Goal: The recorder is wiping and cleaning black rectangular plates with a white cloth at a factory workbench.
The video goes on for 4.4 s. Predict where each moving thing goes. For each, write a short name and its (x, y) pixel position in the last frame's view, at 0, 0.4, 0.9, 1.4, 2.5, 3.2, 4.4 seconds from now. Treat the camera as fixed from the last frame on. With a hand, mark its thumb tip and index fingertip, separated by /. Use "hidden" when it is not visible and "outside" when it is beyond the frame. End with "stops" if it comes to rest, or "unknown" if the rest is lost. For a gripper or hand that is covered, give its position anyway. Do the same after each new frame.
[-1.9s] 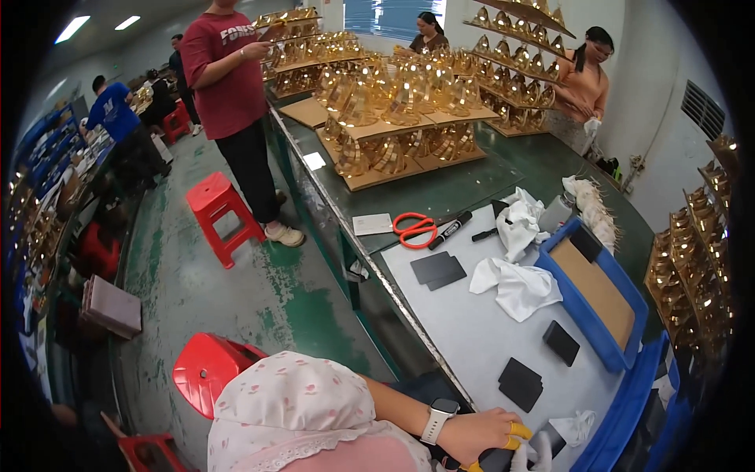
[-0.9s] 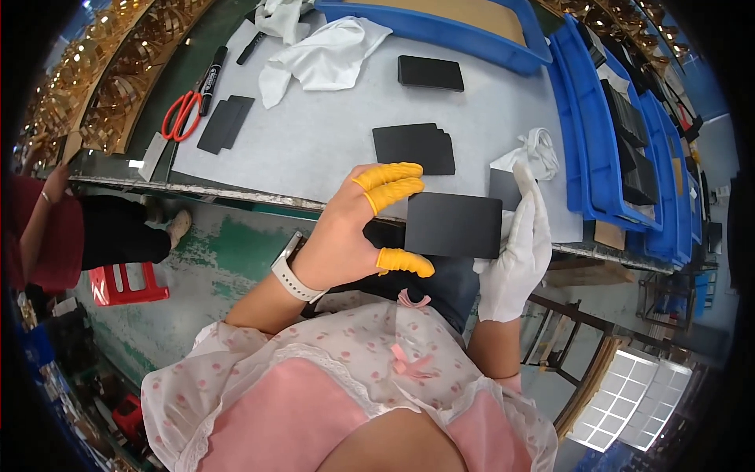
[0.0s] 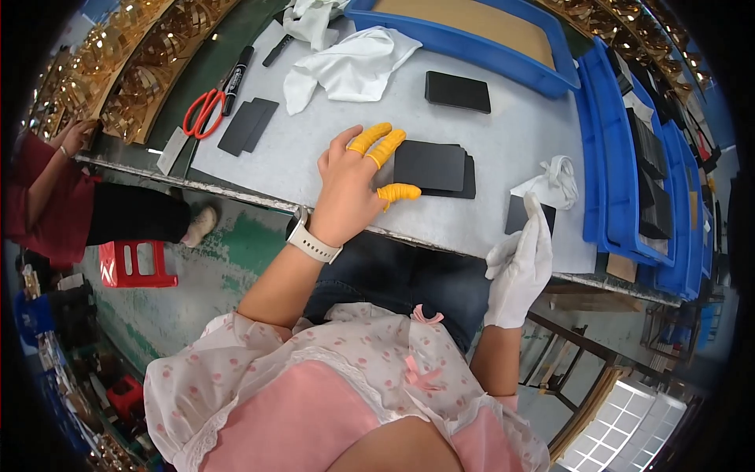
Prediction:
black rectangular plate: (429, 166) (439, 181) (441, 188) (436, 183) (449, 215) (457, 209) (459, 91)
left hand: (403, 188)/(389, 131) (409, 209)/(401, 143) (406, 218)/(400, 149) (402, 217)/(392, 146) (415, 253)/(418, 151) (411, 236)/(389, 133) (426, 106)/(426, 60)
right hand: (529, 213)/(519, 191) (430, 179)/(505, 134) (495, 139)/(518, 106) (519, 170)/(540, 123) (470, 177)/(501, 154) (487, 188)/(512, 161) (560, 225)/(578, 210)

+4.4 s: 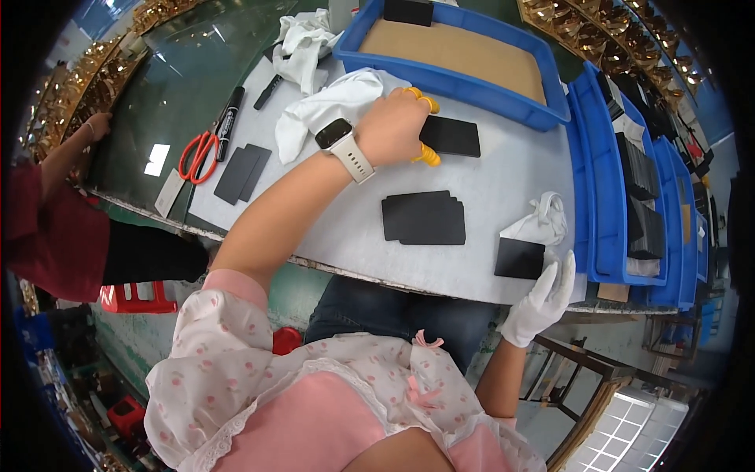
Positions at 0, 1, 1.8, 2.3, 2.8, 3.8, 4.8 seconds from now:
black rectangular plate: (519, 258) (500, 264) (493, 334) (491, 318) (491, 313) (474, 318) (476, 285)
left hand: (417, 152)/(417, 103) (482, 301)/(498, 248) (475, 367)/(499, 318) (470, 353)/(497, 280) (461, 348)/(483, 276) (454, 358)/(488, 282) (460, 336)/(457, 250)
right hand: (547, 263)/(565, 247) (546, 290)/(560, 265) (587, 326)/(595, 307) (517, 356)/(513, 325) (535, 335)/(558, 314) (570, 313)/(594, 293) (475, 313)/(516, 273)

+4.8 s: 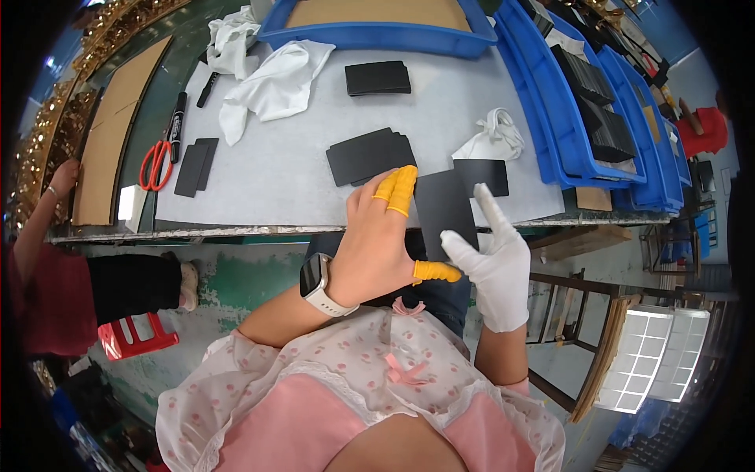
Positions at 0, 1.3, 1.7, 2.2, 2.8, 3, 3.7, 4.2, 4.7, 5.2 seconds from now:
black rectangular plate: (446, 215) (418, 233) (409, 232) (410, 222) (419, 224) (427, 226) (407, 216) (369, 181) (402, 153) (375, 150)
left hand: (435, 259)/(403, 167) (343, 190)/(446, 235) (341, 194)/(437, 228) (319, 202)/(429, 237) (394, 267)/(372, 174) (350, 210)/(362, 165) (377, 264)/(368, 174) (329, 233)/(312, 143) (410, 165)/(396, 105) (453, 197)/(453, 151)
right hand: (441, 226)/(476, 182) (427, 190)/(427, 152) (416, 180)/(411, 155) (433, 161)/(441, 121) (440, 165)/(451, 124) (448, 163)/(461, 122) (447, 158)/(458, 126) (521, 165)/(531, 148) (524, 175)/(530, 157) (538, 182)/(538, 164)

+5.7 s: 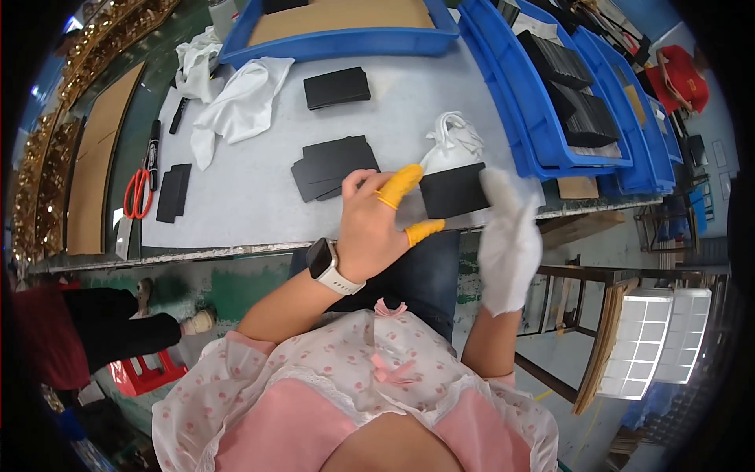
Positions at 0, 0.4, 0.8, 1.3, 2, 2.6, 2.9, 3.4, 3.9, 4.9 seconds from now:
black rectangular plate: (454, 191) (463, 212) (459, 219) (455, 228) (462, 219) (467, 231) (465, 236) (459, 226) (443, 230) (263, 178)
left hand: (424, 218)/(410, 163) (428, 234)/(419, 181) (422, 243)/(415, 184) (418, 257)/(409, 184) (426, 253)/(413, 192) (431, 265)/(411, 197) (436, 284)/(410, 196) (422, 261)/(426, 199) (418, 265)/(416, 188) (271, 211)/(211, 161)
right hand: (512, 196)/(503, 170) (472, 189)/(500, 165) (473, 187)/(497, 158) (492, 184)/(510, 156) (507, 249)/(486, 218) (530, 250)/(581, 209) (498, 242)/(506, 196) (410, 245)/(420, 223) (436, 227)/(456, 189) (391, 31)/(367, 15)

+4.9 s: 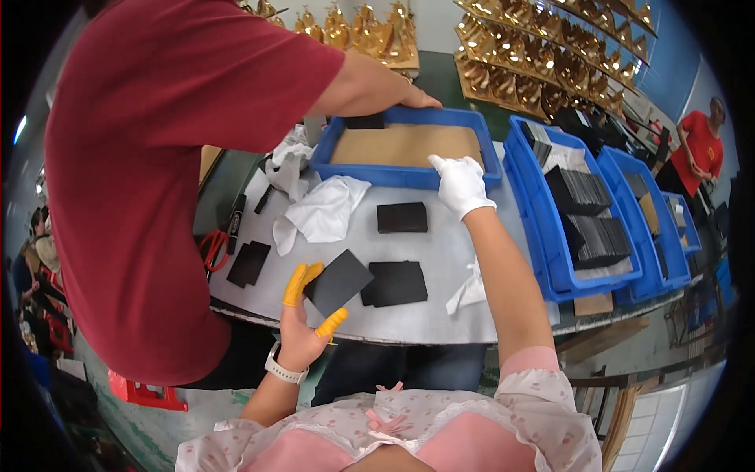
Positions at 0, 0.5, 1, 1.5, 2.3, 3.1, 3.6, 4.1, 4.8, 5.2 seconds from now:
black rectangular plate: (339, 282) (337, 276) (357, 284) (420, 315) (433, 329) (436, 302) (425, 312) (426, 328) (413, 306) (387, 281)
left hand: (338, 308)/(300, 259) (337, 299)/(303, 255) (353, 307)/(319, 259) (406, 342)/(382, 276) (410, 359)/(385, 285) (415, 348)/(396, 289) (411, 341)/(388, 280) (407, 358)/(388, 283) (388, 332)/(362, 268) (370, 307)/(334, 253)
right hand: (444, 171)/(427, 154) (440, 170)/(426, 162) (453, 194)/(453, 154) (486, 293)/(464, 270) (448, 296)/(455, 266) (415, 318)/(419, 296) (450, 285)/(466, 263) (460, 280)/(460, 264) (430, 281)/(441, 255) (457, 268)/(462, 250)

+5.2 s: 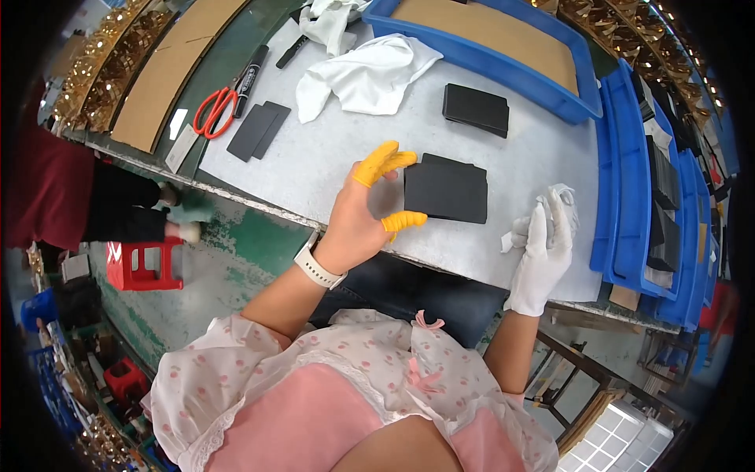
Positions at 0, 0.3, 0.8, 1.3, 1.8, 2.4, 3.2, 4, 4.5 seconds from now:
black rectangular plate: (445, 192) (437, 179) (447, 182) (453, 202) hidden hidden hidden hidden hidden
loose stack of black plates: (448, 186) (448, 186) (446, 185) (451, 203) (449, 200) (458, 233) (469, 280) (405, 251) (405, 249)
left hand: (412, 221)/(383, 136) (401, 222)/(369, 121) (422, 218)/(412, 122) (425, 223)/(442, 164) (436, 223)/(424, 146) (462, 195)/(461, 163) (430, 290)/(443, 310) (429, 246)/(435, 220) (433, 242)/(435, 222)
right hand: (532, 206)/(540, 185) (529, 208)/(540, 186) (529, 206)/(538, 184) (538, 202)/(564, 180) (474, 161)/(490, 145) (502, 155)/(502, 134) (588, 200)/(581, 171) (674, 166)/(679, 175) (661, 159)/(665, 139)

